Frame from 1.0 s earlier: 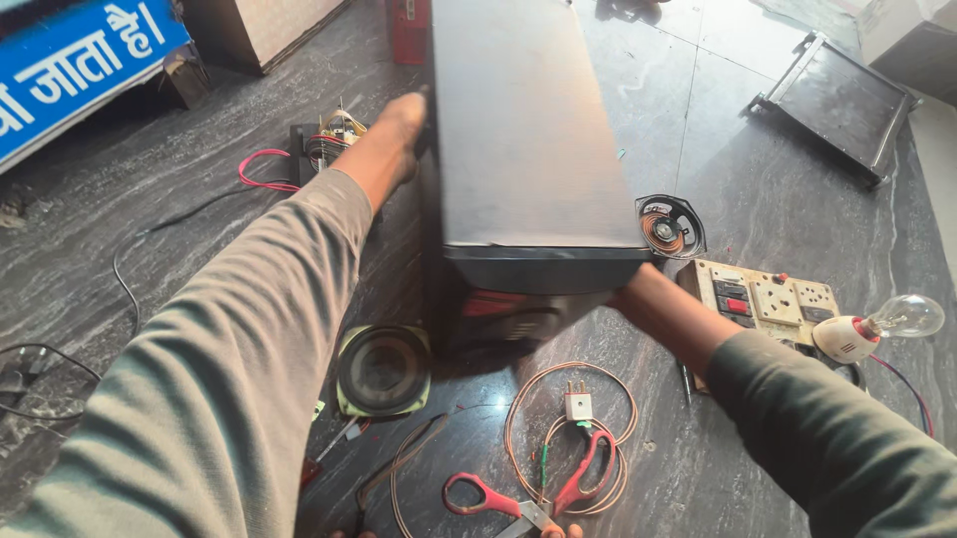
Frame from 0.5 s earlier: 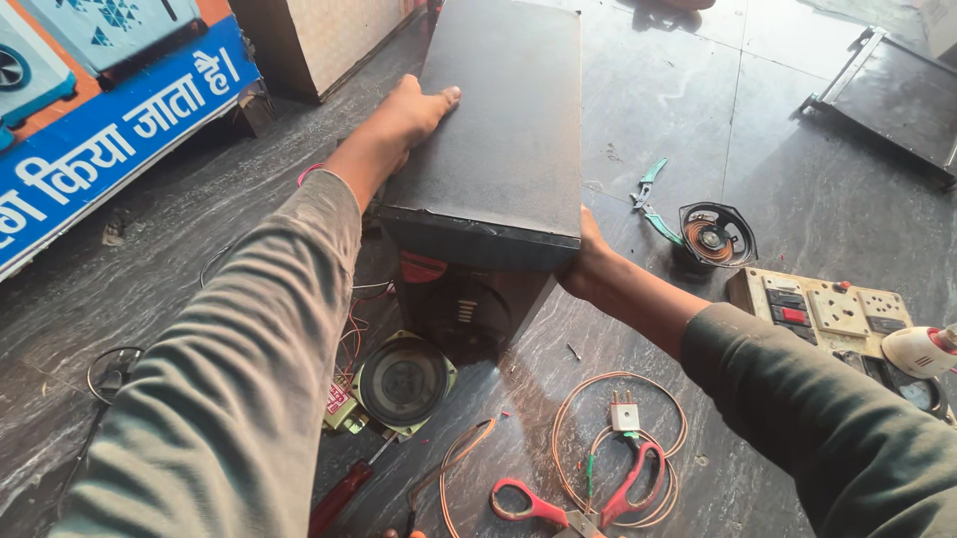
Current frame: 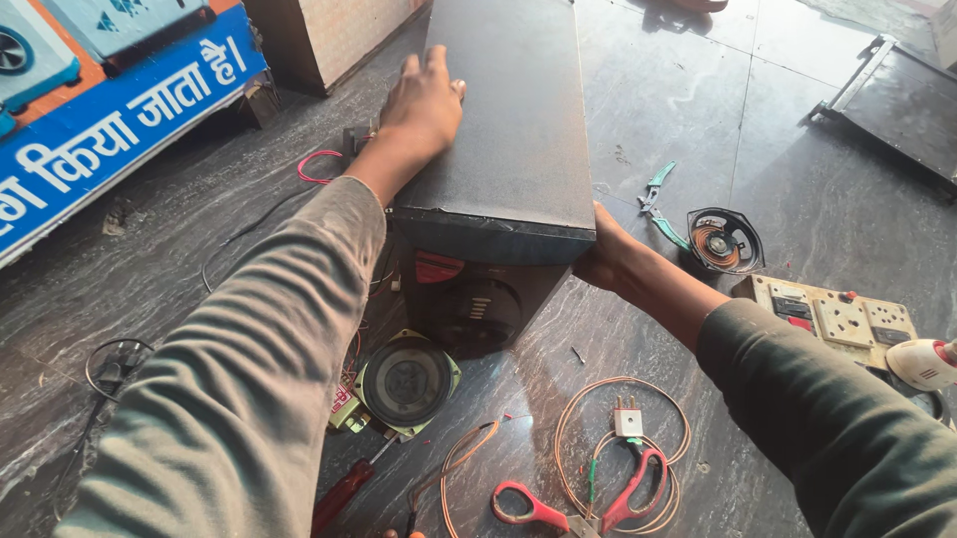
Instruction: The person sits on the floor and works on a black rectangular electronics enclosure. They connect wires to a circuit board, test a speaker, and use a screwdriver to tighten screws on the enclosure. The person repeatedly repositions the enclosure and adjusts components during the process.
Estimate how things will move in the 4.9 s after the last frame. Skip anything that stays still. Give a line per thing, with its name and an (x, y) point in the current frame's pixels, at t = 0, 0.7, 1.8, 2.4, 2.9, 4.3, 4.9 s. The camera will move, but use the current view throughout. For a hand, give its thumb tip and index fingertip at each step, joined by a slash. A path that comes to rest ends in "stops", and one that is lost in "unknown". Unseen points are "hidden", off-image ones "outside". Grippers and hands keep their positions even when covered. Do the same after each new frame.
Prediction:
black speaker enclosure: (493, 179) (477, 187) (434, 193) (438, 185) (428, 191) stops
left hand: (463, 85)/(435, 56) (543, 140)/(531, 121) (516, 191)/(538, 156) (522, 187)/(542, 156) stops
right hand: (561, 191)/(533, 206) (555, 216)/(540, 195) (526, 237)/(515, 227) (521, 240)/(510, 230) (520, 253)/(507, 241) (523, 261)/(508, 242) (522, 267)/(507, 252)

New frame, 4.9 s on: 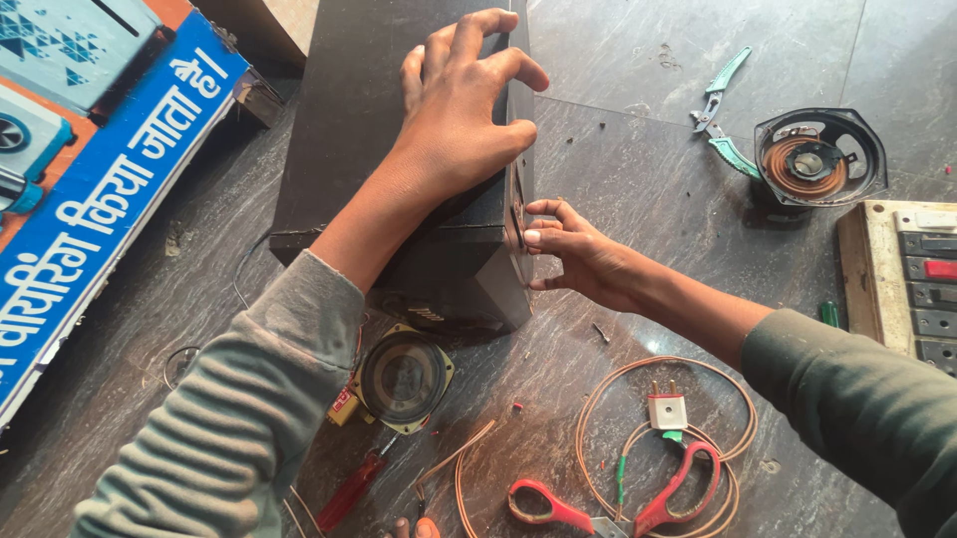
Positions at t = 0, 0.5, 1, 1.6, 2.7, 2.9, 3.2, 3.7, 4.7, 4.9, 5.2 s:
black speaker enclosure: (407, 167) (404, 169) (437, 151) (478, 136) (467, 115) (472, 113) (473, 111) (467, 158) (471, 199) stops
small metal screw: (601, 333) (601, 333) (601, 333) (601, 333) (601, 333) (601, 333) (601, 333) (601, 333) (627, 328) (626, 331) (626, 337)
green-handled screwdriver: (828, 315) (828, 315) (828, 315) (828, 315) (828, 315) (828, 315) (828, 315) (828, 315) (828, 315) (828, 315) (866, 375)
left hand: (511, 142)/(535, 94) (515, 139)/(535, 91) (557, 95)/(559, 59) outside (569, 47)/(574, 28) (567, 42)/(571, 27) (566, 41)/(571, 22) (660, 103)/(644, 61) (606, 324)/(622, 316) (631, 327)/(643, 318) (636, 308)/(644, 304)
right hand: (529, 233)/(524, 212) (528, 230)/(524, 217) (564, 128)/(548, 138) (547, 220)/(563, 137) (511, 207)/(544, 125) (501, 204)/(549, 126) (512, 204)/(544, 116) (628, 296)/(584, 233) (704, 397)/(701, 375) (714, 364)/(709, 345) (859, 323)/(870, 325)

